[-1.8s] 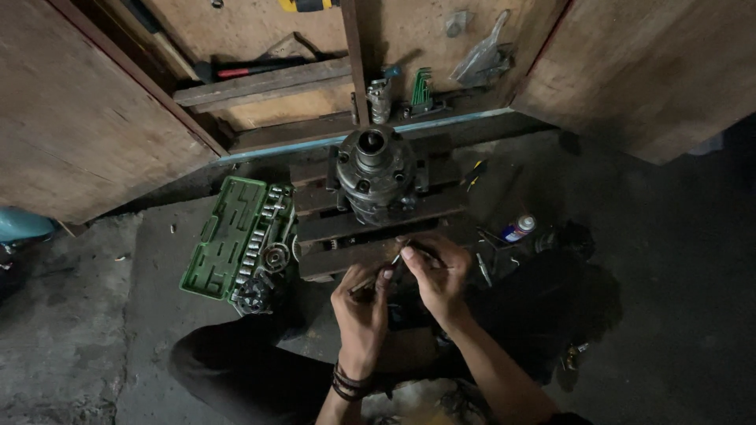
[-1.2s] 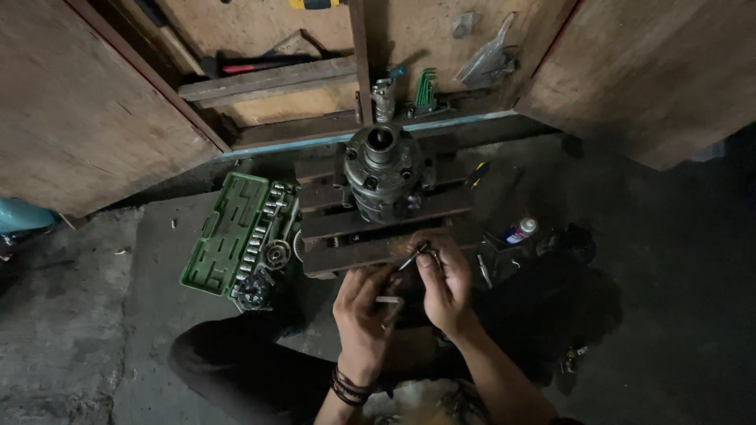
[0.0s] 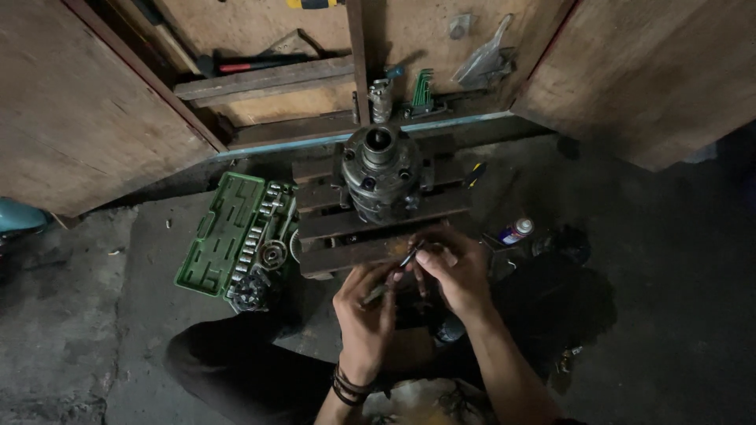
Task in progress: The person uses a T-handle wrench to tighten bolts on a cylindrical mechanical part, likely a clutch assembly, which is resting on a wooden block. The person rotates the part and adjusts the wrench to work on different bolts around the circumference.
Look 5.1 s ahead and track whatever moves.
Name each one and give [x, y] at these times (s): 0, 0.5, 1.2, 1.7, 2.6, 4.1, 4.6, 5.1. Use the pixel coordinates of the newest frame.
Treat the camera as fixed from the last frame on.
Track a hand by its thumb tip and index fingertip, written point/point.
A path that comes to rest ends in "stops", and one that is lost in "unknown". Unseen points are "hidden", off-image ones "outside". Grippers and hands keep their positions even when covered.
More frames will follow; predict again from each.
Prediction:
silver L-shaped hex key: [373, 294] [367, 289] [361, 287] [353, 247] [318, 218] [323, 228] [294, 224] [336, 226]
long dark bolt: [408, 257] [404, 262] [403, 254] [383, 238] [387, 252] [391, 255] [388, 259] [376, 268]
left hand: [397, 281]/[399, 267] [396, 278]/[398, 274] [393, 269]/[397, 267] [379, 248]/[389, 242] [323, 243]/[314, 215] [318, 253]/[314, 224] [309, 238]/[312, 215] [341, 251]/[358, 242]
right hand: [419, 257]/[416, 239] [419, 261]/[413, 245] [414, 253]/[409, 248] [393, 283]/[391, 253] [400, 284]/[391, 292] [411, 283]/[400, 290] [412, 292]/[404, 300] [406, 299]/[400, 310]

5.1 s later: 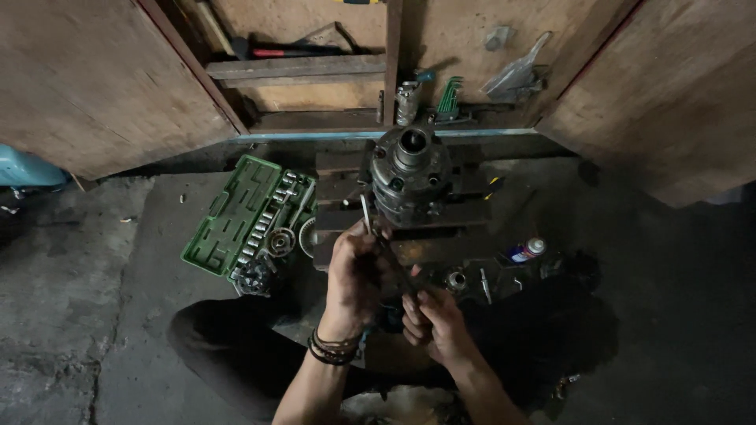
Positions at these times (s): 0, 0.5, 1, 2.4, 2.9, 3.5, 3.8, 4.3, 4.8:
silver L-shaped hex key: [366, 216] [365, 213] [385, 231] [428, 223] [428, 227] [447, 219] [449, 229] [413, 225] [399, 229]
long dark bolt: [397, 263] [397, 261] [404, 249] [392, 234] [390, 235] [380, 232] [364, 235] [377, 243] [380, 240]
left hand: [369, 242]/[386, 235] [363, 235]/[390, 234] [393, 240]/[391, 255] [394, 238]/[400, 233] [393, 239]/[398, 233] [383, 238]/[388, 221] [361, 240]/[376, 226] [372, 241]/[387, 245] [377, 239]/[393, 245]
right hand: [421, 298]/[414, 308] [422, 292]/[414, 305] [438, 255]/[434, 233] [442, 224]/[435, 214] [443, 223]/[439, 217] [464, 210]/[458, 210] [475, 217]/[466, 216] [429, 216]/[424, 211] [410, 220]/[398, 206]

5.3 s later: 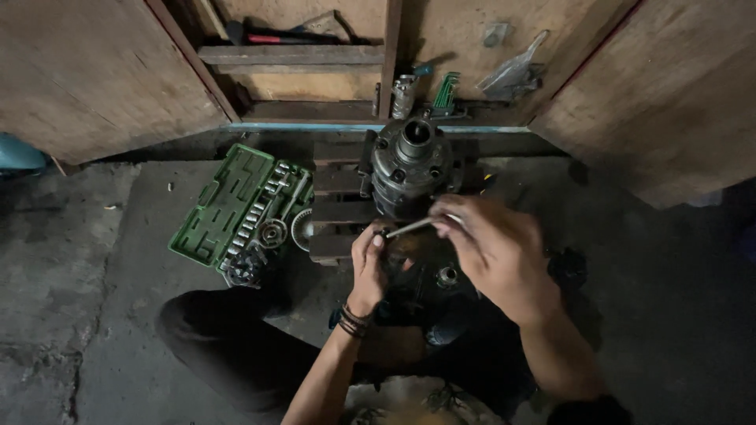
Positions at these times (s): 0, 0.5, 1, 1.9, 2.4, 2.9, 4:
silver L-shaped hex key: [424, 222] [463, 213] [454, 237] [409, 263] [400, 272] [414, 257] [394, 263]
left hand: [386, 238]/[402, 242] [378, 232]/[395, 227] [394, 241]/[390, 241] [377, 243]/[376, 231] [391, 243]/[399, 251] [376, 253]/[376, 240] [382, 262]/[379, 280]
right hand: [437, 215]/[427, 208] [486, 201]/[482, 197] [487, 220]/[483, 219] [418, 272]/[406, 260] [398, 276]/[400, 269] [436, 265]/[431, 256] [415, 265]/[412, 268]

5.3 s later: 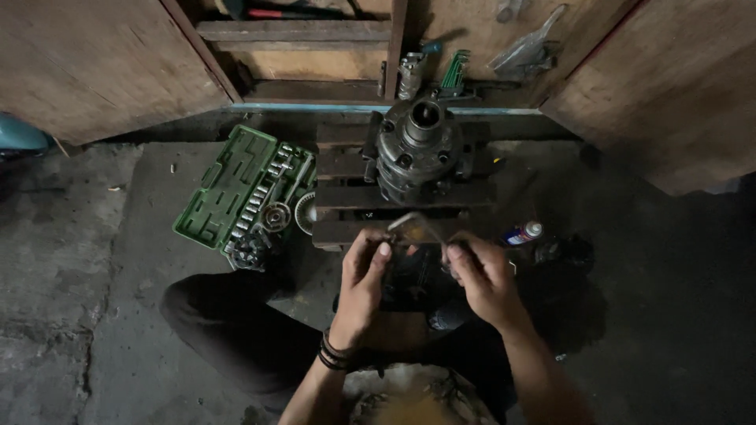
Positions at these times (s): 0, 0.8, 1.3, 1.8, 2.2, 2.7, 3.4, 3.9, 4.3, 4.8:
silver L-shaped hex key: [435, 231] [444, 239] [455, 231] [455, 236] [460, 238] [445, 248] [440, 216] [406, 212] [527, 197] [543, 175]
long dark bolt: [391, 241] [391, 238] [393, 239] [395, 241] [396, 244] [395, 245] [389, 243] [397, 258] [442, 260] [455, 219]
left hand: [386, 243]/[396, 244] [392, 244]/[397, 242] [393, 248]/[397, 228] [393, 248]/[403, 242] [391, 250]/[401, 239] [386, 253]/[395, 248] [379, 249]/[386, 249] [404, 270]/[411, 254] [408, 283]/[407, 279] [455, 235]/[447, 218]
right hand: [453, 246]/[445, 265] [463, 261]/[458, 265] [477, 256]/[468, 266] [476, 259]/[465, 270] [483, 259]/[473, 267] [467, 260]/[461, 280] [449, 252]/[443, 253] [407, 253]/[414, 243] [493, 224]/[506, 227] [506, 197]/[511, 204]

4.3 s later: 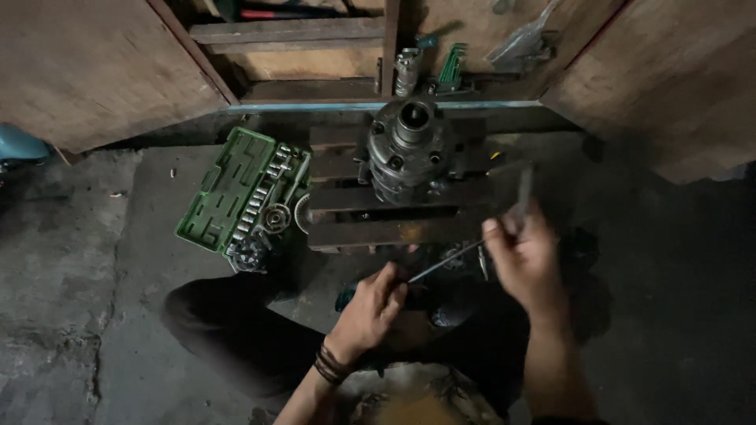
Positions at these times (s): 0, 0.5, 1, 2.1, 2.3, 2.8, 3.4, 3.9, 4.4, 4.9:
silver L-shaped hex key: [524, 198] [542, 175] [525, 198] [518, 200] [518, 201] [515, 201] [514, 202] [520, 201] [515, 199] [513, 193]
long dark bolt: [439, 263] [456, 221] [459, 199] hidden hidden hidden hidden [466, 198] stops
left hand: [405, 288]/[405, 284] [453, 237]/[445, 219] [471, 216]/[446, 205] [465, 216]/[444, 205] [468, 218]/[447, 212] [468, 215]/[442, 215] [471, 215]/[443, 218] [454, 237]/[409, 222] [455, 166]/[380, 118] [446, 175]/[399, 104]
right hand: [491, 227]/[504, 229] [504, 198]/[510, 204] [496, 219]/[500, 209] [490, 222]/[494, 213] [490, 224]/[494, 213] [488, 224]/[492, 211] [488, 226]/[492, 212] [491, 225]/[496, 215] [492, 224]/[504, 213] [491, 218]/[497, 205]

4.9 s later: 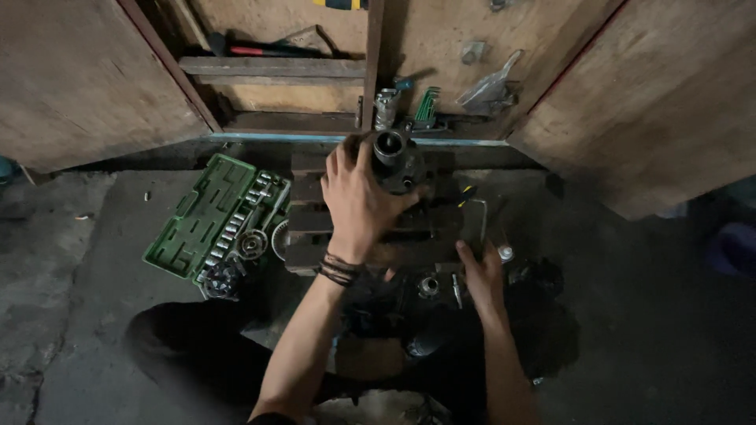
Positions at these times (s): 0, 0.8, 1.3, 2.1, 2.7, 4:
silver L-shaped hex key: [483, 222] [489, 223] [486, 228] [488, 230] [492, 235] [426, 180]
cylindrical metal compressor body: [387, 174] [384, 174] [379, 178] [370, 178] stops
left hand: [419, 201]/[378, 137] [382, 208]/[386, 135] [419, 217]/[348, 148] [397, 222]/[376, 183] [399, 224]/[383, 184] [368, 230]/[350, 147]
right hand: [464, 244]/[469, 234] [465, 242]/[472, 239] [467, 250]/[473, 238] [466, 252]/[472, 258] [473, 258]/[478, 254] [447, 193]/[440, 186]

